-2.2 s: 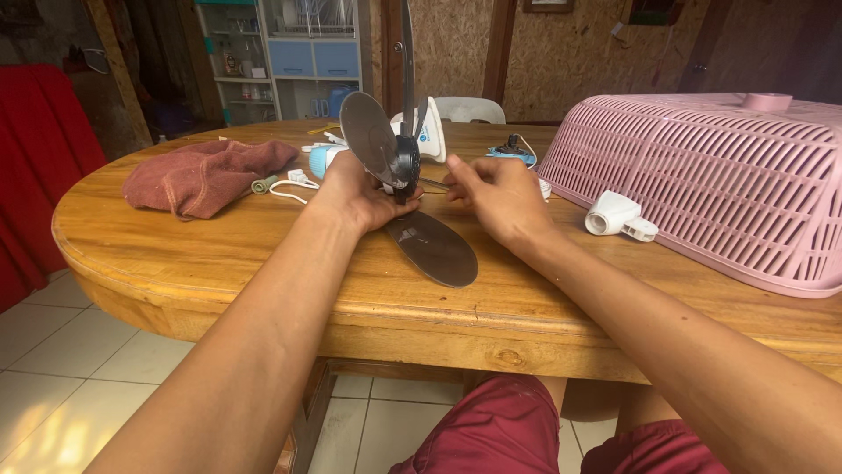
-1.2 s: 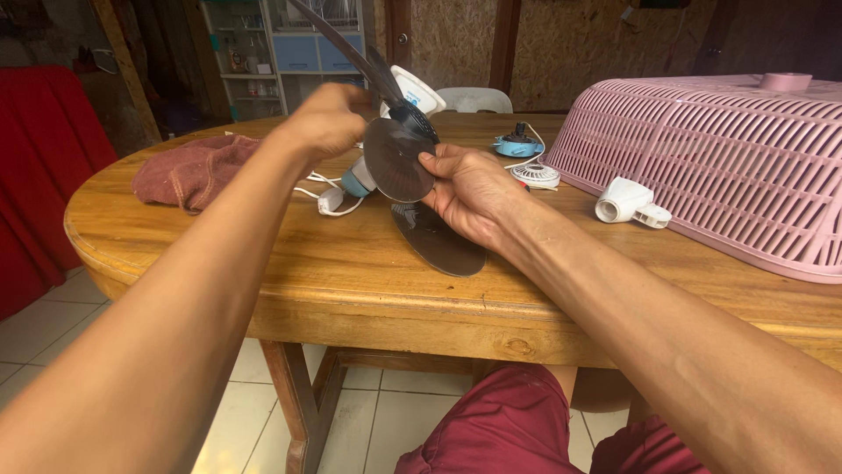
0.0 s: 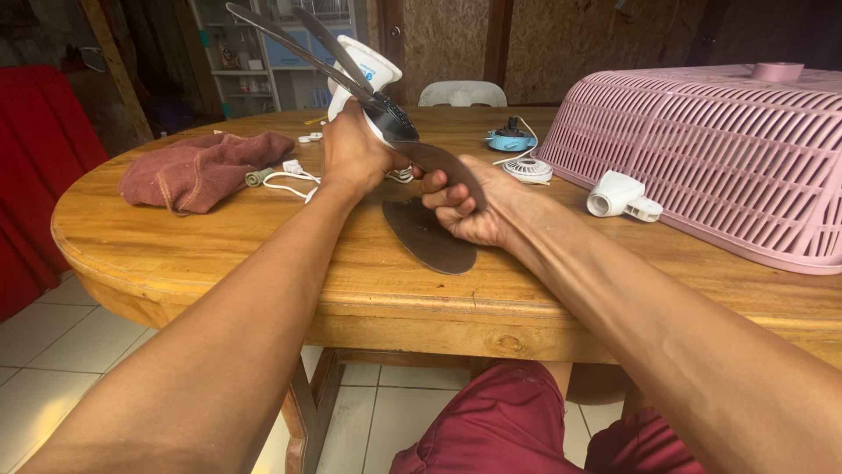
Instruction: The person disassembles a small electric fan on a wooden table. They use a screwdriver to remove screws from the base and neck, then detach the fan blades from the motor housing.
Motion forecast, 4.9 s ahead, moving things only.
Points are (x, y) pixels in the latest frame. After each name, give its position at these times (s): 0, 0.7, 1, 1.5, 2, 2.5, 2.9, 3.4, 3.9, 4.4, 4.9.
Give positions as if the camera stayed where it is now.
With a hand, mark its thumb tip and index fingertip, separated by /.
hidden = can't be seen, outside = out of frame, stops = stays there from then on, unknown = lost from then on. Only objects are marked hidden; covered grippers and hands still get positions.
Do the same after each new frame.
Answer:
white fan body with black motor hub: (378, 116) (368, 114) (339, 105) (354, 104) (297, 141) (351, 116) (350, 115) (342, 108) (353, 102) (364, 110) (371, 109)
dark translucent fan blade: (443, 169) (423, 177) (398, 194) (456, 197) hidden hidden hidden (493, 215) stops
dark translucent fan blade: (287, 43) (261, 51) (217, 62) (239, 62) (292, 95) (380, 169) (353, 181) (364, 172) (420, 142) (454, 144) (460, 143)
dark translucent fan blade: (330, 47) (311, 55) (269, 55) (277, 57) (239, 63) (265, 124) (260, 127) (249, 134) (271, 153) (311, 169) (352, 181)
left hand: (407, 162)/(373, 117) (383, 135)/(352, 105) (368, 115)/(322, 87) (389, 130)/(338, 103) (379, 130)/(358, 121) (373, 134)/(359, 130) (384, 138)/(375, 140) (348, 129)/(344, 136) (384, 128)/(366, 125) (401, 132)/(379, 96) (404, 116)/(384, 100)
right hand: (426, 169)/(422, 175) (399, 169)/(381, 169) (387, 151)/(373, 177) (458, 179)/(454, 155) (373, 92)/(337, 134) (407, 154)/(383, 145) (382, 138)/(357, 154) (357, 163)/(364, 170) (417, 152)/(415, 154) (457, 127)/(460, 129) (464, 130)/(478, 122)

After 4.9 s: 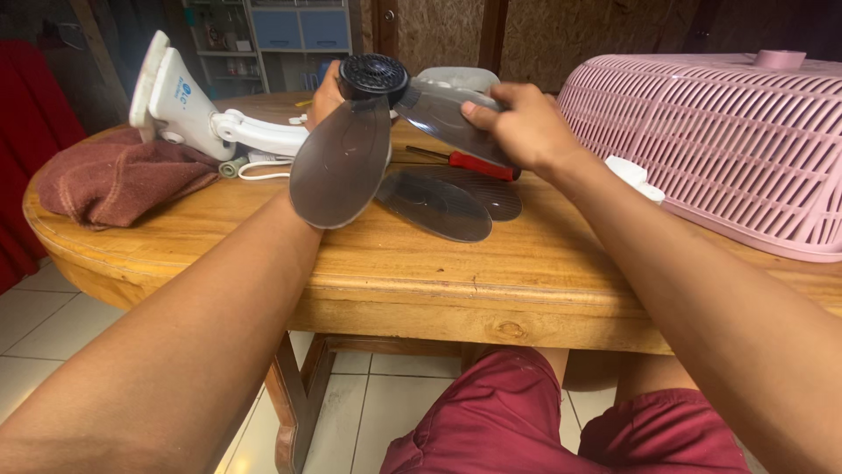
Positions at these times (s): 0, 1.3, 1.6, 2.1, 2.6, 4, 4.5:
white fan body with black motor hub: (360, 83) (364, 87) (366, 87) (356, 89) (357, 85) (386, 90) (386, 82)
dark translucent fan blade: (454, 121) (448, 114) (451, 114) (440, 123) (442, 109) (469, 170) (470, 172)
dark translucent fan blade: (341, 161) (348, 175) (354, 179) (333, 182) (345, 177) (297, 189) (298, 185)
left hand: (396, 91)/(375, 74) (392, 96)/(382, 78) (395, 94)/(387, 77) (389, 99)/(381, 83) (387, 96)/(379, 76) (423, 109)/(361, 58) (430, 92)/(348, 76)
right hand: (458, 108)/(473, 100) (487, 150)/(470, 93) (497, 143)/(463, 88) (470, 162)/(467, 99) (413, 149)/(458, 80) (416, 131)/(431, 126) (410, 145)/(439, 135)

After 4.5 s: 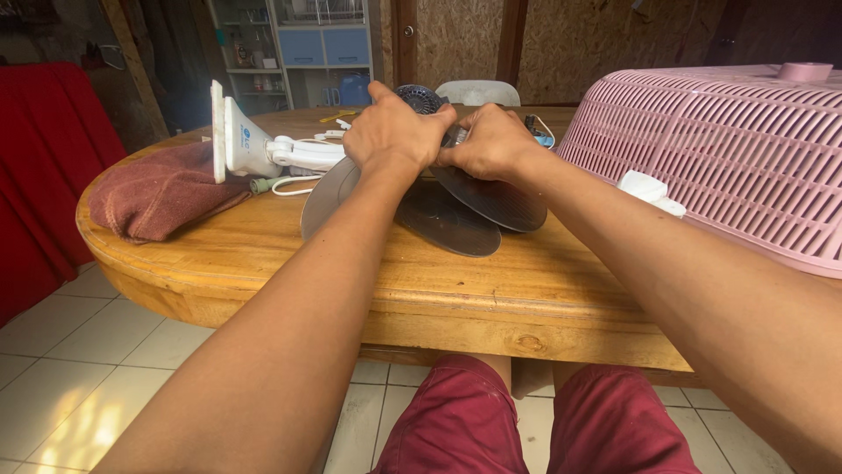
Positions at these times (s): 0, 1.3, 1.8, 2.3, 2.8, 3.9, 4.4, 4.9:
white fan body with black motor hub: (410, 103) (407, 104) (401, 116) (407, 113) (415, 116) (398, 123) (316, 130) (402, 120)
dark translucent fan blade: (491, 188) (479, 185) (445, 159) (451, 146) (454, 147) (450, 200) (481, 214) (472, 232)
dark translucent fan blade: (326, 200) (314, 181) (313, 166) hidden hidden hidden (272, 200) (364, 197)
left hand: (452, 112)/(375, 98) (443, 113)/(399, 105) (448, 102)/(403, 105) (444, 85)/(409, 106) (440, 82)/(405, 101) (439, 124)/(409, 116) (392, 96)/(358, 102) (424, 88)/(423, 108)
right hand: (433, 162)/(461, 153) (420, 161)/(451, 162) (401, 196)/(469, 141) (436, 181)/(470, 133) (438, 187)/(469, 134) (427, 141)/(433, 170) (444, 142)/(448, 175) (441, 148)/(453, 151)

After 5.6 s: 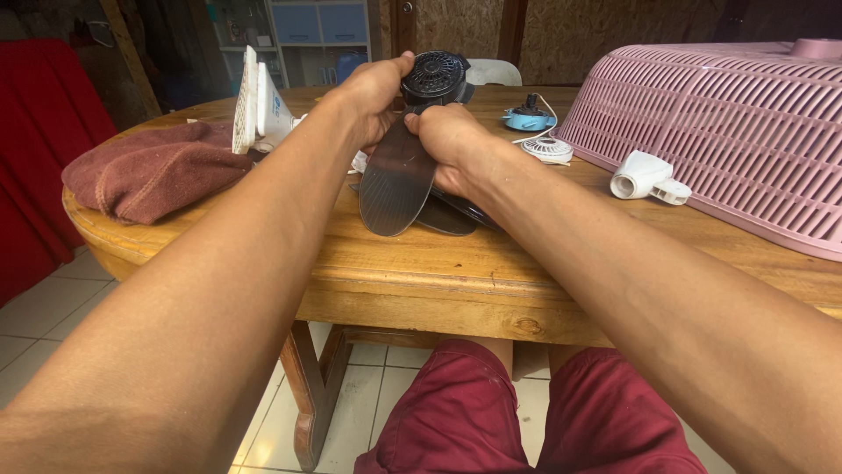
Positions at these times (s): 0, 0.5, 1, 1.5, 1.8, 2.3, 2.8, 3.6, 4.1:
white fan body with black motor hub: (428, 82) (427, 86) (436, 74) (435, 81) (436, 82) (428, 87) (427, 80) (406, 85) (407, 82)
dark translucent fan blade: (397, 178) (409, 183) (468, 137) (495, 153) (494, 174) (505, 165) (488, 174) (464, 164) (454, 168)
left hand: (405, 53)/(423, 81) (428, 65)/(430, 109) (425, 45)/(446, 83) (430, 52)/(455, 82) (436, 55)/(450, 81) (459, 63)/(446, 84) (459, 60)/(442, 86) (428, 65)/(437, 85) (425, 81)/(448, 99)
right hand: (409, 108)/(398, 120) (410, 108)/(398, 130) (424, 102)/(431, 130) (437, 115)/(462, 141) (420, 149)/(483, 130) (436, 143)/(474, 95) (432, 143)/(477, 121) (431, 135)/(438, 149) (442, 109)/(441, 143)

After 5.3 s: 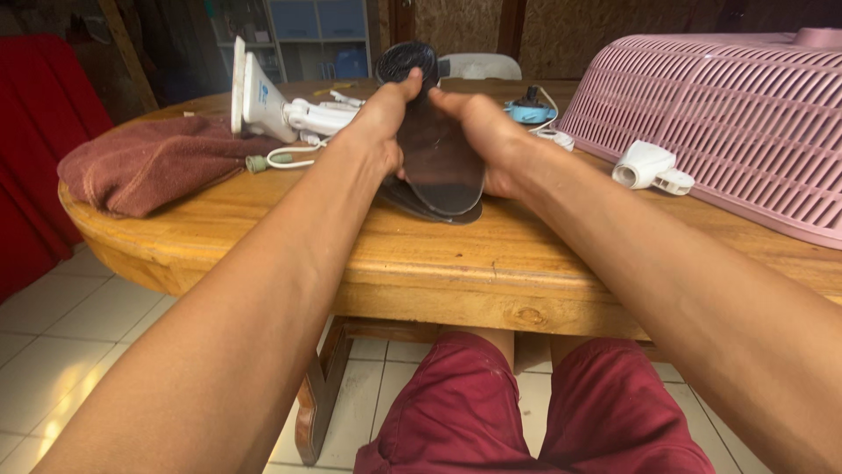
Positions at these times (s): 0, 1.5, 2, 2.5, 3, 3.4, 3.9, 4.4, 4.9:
white fan body with black motor hub: (403, 68) (403, 70) (402, 66) (398, 71) (399, 74) (408, 73) (404, 69) (402, 68) (330, 64)
dark translucent fan blade: (441, 155) (432, 168) (430, 174) (425, 163) (431, 160) (441, 162) (432, 177) (429, 166) (406, 184)
left hand: (417, 68)/(438, 95) (442, 90)/(386, 79) (441, 89)/(383, 76) (434, 90)/(382, 79) (439, 90)/(380, 83) (447, 92)/(388, 85) (439, 99)/(373, 88) (439, 92)/(381, 93) (415, 89)/(403, 100)
right hand: (435, 90)/(410, 125) (421, 110)/(413, 136) (423, 111)/(412, 137) (419, 118)/(411, 144) (424, 115)/(417, 133) (439, 111)/(432, 125) (425, 119)/(419, 125) (414, 115)/(417, 108) (388, 120)/(409, 146)

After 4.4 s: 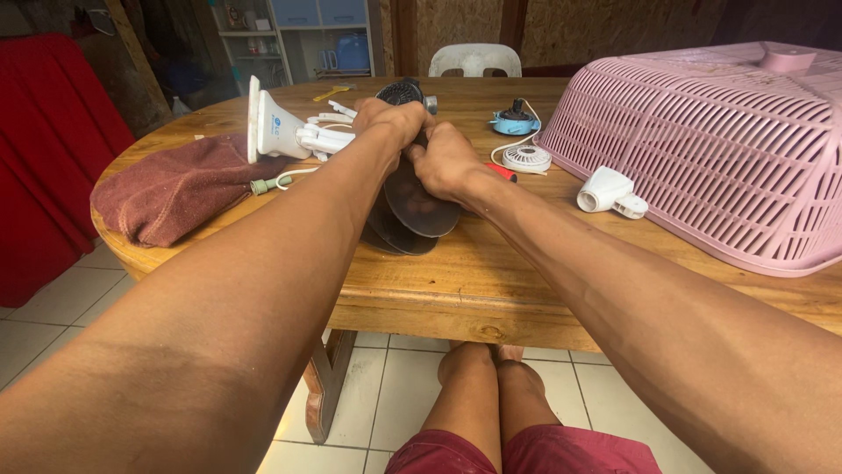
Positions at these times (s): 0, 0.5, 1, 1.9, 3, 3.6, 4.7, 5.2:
white fan body with black motor hub: (396, 100) (331, 95) (366, 103) (361, 129) stops
dark translucent fan blade: (420, 191) (397, 213) (444, 191) (440, 218) (440, 219) (441, 220) (456, 215) (454, 229)
left hand: (429, 123)/(377, 119) (408, 118)/(398, 124) (388, 135)/(330, 108) (398, 155)/(355, 137) stops
right hand: (406, 148)/(409, 137) (381, 161)/(400, 180) (430, 137)/(430, 155) (435, 170)/(430, 172) (435, 171)/(430, 174) (436, 171)/(431, 173) (449, 155)/(458, 154) (412, 204)/(421, 184)

